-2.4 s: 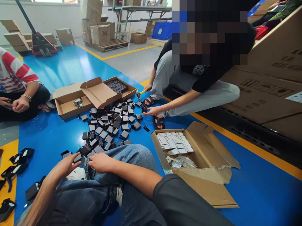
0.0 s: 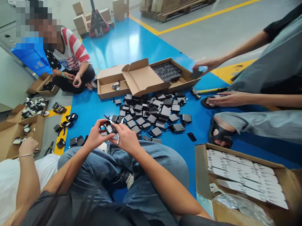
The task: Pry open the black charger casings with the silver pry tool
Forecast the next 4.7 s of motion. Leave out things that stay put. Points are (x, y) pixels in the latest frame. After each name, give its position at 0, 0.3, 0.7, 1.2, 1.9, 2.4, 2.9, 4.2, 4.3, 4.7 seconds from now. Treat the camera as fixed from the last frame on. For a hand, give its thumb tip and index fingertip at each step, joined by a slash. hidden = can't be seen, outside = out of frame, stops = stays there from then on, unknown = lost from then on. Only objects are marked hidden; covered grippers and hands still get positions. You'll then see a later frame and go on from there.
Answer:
silver pry tool: (118, 137) (116, 144) (116, 146) (116, 148) (117, 140) (117, 141) (124, 135) (120, 132) (120, 133) (120, 139)
black charger casing: (109, 128) (105, 134) (104, 136) (102, 142) (106, 134) (97, 137) (97, 137) (73, 118) stops
left hand: (114, 134)/(107, 122) (97, 132)/(100, 126) (98, 132)/(99, 126) (92, 131)/(99, 132) (108, 141)/(103, 126) (108, 143)/(100, 126) (109, 144)/(102, 127) (81, 122)/(73, 119) (85, 122)/(80, 119) (104, 127)/(103, 126)
right hand: (109, 137)/(112, 125) (106, 142)/(107, 131) (107, 146)/(106, 135) (106, 149)/(107, 145) (107, 141)/(108, 134) (110, 139)/(104, 132) (122, 129)/(113, 132) (115, 128)/(114, 133) (115, 128)/(114, 133) (112, 134)/(110, 137)

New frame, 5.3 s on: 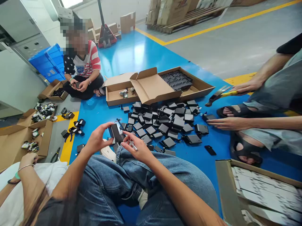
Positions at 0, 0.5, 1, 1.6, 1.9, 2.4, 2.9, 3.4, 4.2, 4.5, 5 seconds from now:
silver pry tool: (131, 144) (127, 153) (145, 147) (135, 161) (135, 161) (137, 160) (137, 159) (138, 159) (138, 162) (138, 163) (137, 159)
black charger casing: (117, 132) (113, 147) (107, 149) (114, 155) (115, 156) (116, 159) (116, 160) (117, 161) (117, 161) (118, 161) (117, 158)
left hand: (112, 136)/(112, 123) (114, 154)/(108, 137) (110, 155)/(104, 146) (115, 162)/(112, 149) (116, 162)/(114, 150) (117, 165)/(115, 152) (117, 166)/(116, 153) (118, 167)/(117, 154) (118, 166)/(118, 154) (118, 165)/(119, 154) (116, 160)/(119, 152)
right hand: (122, 142)/(121, 134) (116, 154)/(116, 148) (148, 142)/(135, 141) (129, 160)/(126, 155) (128, 159)/(125, 157) (126, 158)/(124, 157) (124, 157)/(125, 158) (125, 156)/(126, 160) (125, 158)/(126, 162) (126, 159)/(126, 161) (124, 157)/(126, 159)

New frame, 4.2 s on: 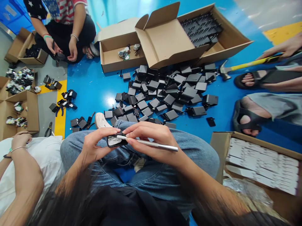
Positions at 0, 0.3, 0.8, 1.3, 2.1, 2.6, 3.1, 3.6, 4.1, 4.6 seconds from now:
silver pry tool: (147, 143) (146, 144) (144, 139) (160, 134) (138, 137) (139, 136) (146, 152) (144, 171) (137, 175) (133, 179)
black charger casing: (117, 140) (117, 140) (116, 137) (112, 132) (109, 131) (107, 131) (110, 133) (113, 137) stops
left hand: (117, 145)/(118, 133) (117, 144)/(119, 133) (115, 138)/(118, 129) (114, 136)/(112, 128) (116, 135)/(105, 127) (112, 142)/(112, 120) (119, 142)/(110, 121) (118, 142)/(109, 126) (116, 142)/(108, 126) (115, 139)/(109, 127)
right hand: (128, 139)/(129, 143) (129, 140)/(129, 142) (126, 137)/(128, 138) (138, 128)/(136, 131) (127, 134)/(119, 129) (126, 130)/(119, 127) (132, 142)/(121, 135) (122, 153)/(119, 153) (118, 157)/(115, 154) (115, 160)/(115, 158)

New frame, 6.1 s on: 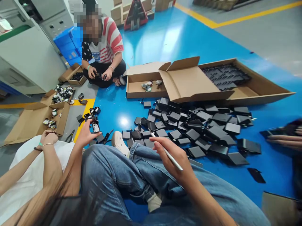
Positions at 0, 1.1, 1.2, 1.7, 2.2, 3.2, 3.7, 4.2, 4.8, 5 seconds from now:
silver pry tool: (166, 151) (161, 148) (160, 148) (167, 139) (160, 146) (166, 156) (183, 177) (186, 174) (175, 174) (175, 176)
black charger casing: (95, 127) (97, 118) stops
black charger casing: hidden (139, 120) (141, 121) (139, 114) (146, 142) (129, 141) (131, 144) (131, 144) (131, 148) (131, 149)
left hand: (101, 132)/(95, 121) (137, 124)/(141, 116) (142, 124)/(144, 119) (140, 116)/(138, 109) (136, 143)/(134, 125) (136, 146)/(131, 132) (138, 150)/(134, 135) (136, 150)/(134, 137) (137, 154)/(136, 141) (137, 156)/(135, 142)
right hand: (157, 143)/(151, 141) (152, 140)/(148, 139) (152, 140)/(149, 140) (155, 135)/(155, 126) (144, 147)/(149, 132) (154, 148)/(152, 132) (162, 160)/(158, 157) (159, 158)/(156, 158) (151, 161)/(150, 158) (152, 162)/(151, 161)

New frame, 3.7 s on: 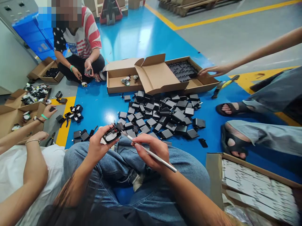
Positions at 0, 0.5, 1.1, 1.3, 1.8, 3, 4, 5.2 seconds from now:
silver pry tool: (151, 153) (153, 150) (145, 153) (146, 154) (146, 154) (155, 159) (152, 147) (163, 147)
black charger casing: (111, 135) (111, 135) (112, 139) (111, 140) (110, 140) (115, 142) (117, 141) (118, 141)
left hand: (117, 139)/(113, 127) (116, 140)/(113, 128) (117, 144)/(115, 132) (117, 145)/(115, 133) (116, 145)/(113, 134) (120, 146)/(115, 134) (122, 149)/(118, 134) (122, 149)/(120, 134)
right hand: (135, 144)/(132, 141) (133, 142)/(131, 142) (128, 146)/(126, 144) (128, 147)/(128, 146) (128, 147)/(128, 147) (133, 145)/(134, 148) (132, 139)/(135, 146) (142, 142)/(142, 143)

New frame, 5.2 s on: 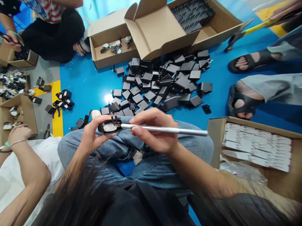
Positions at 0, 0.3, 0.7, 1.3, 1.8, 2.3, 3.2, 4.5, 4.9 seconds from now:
silver pry tool: (160, 129) (152, 141) (148, 142) (147, 147) (144, 148) (141, 143) (134, 134) (145, 117) (131, 119)
black charger casing: (109, 126) (112, 129) (112, 129) (113, 128) (113, 128) (113, 127) (112, 125) (64, 102) (72, 104)
left hand: (115, 134)/(110, 118) (119, 137)/(116, 121) (118, 138)/(115, 121) (117, 134)/(116, 120) (117, 132)/(118, 119) (115, 130)/(117, 120) (114, 129)/(115, 119) (68, 105)/(62, 100) (77, 105)/(72, 102)
right hand: (133, 127)/(133, 127) (122, 135)/(122, 137) (120, 136)/(120, 139) (119, 136)/(120, 137) (119, 134)/(120, 137) (119, 132)/(119, 134) (116, 127)/(117, 129) (124, 115)/(123, 114) (119, 116)/(116, 116)

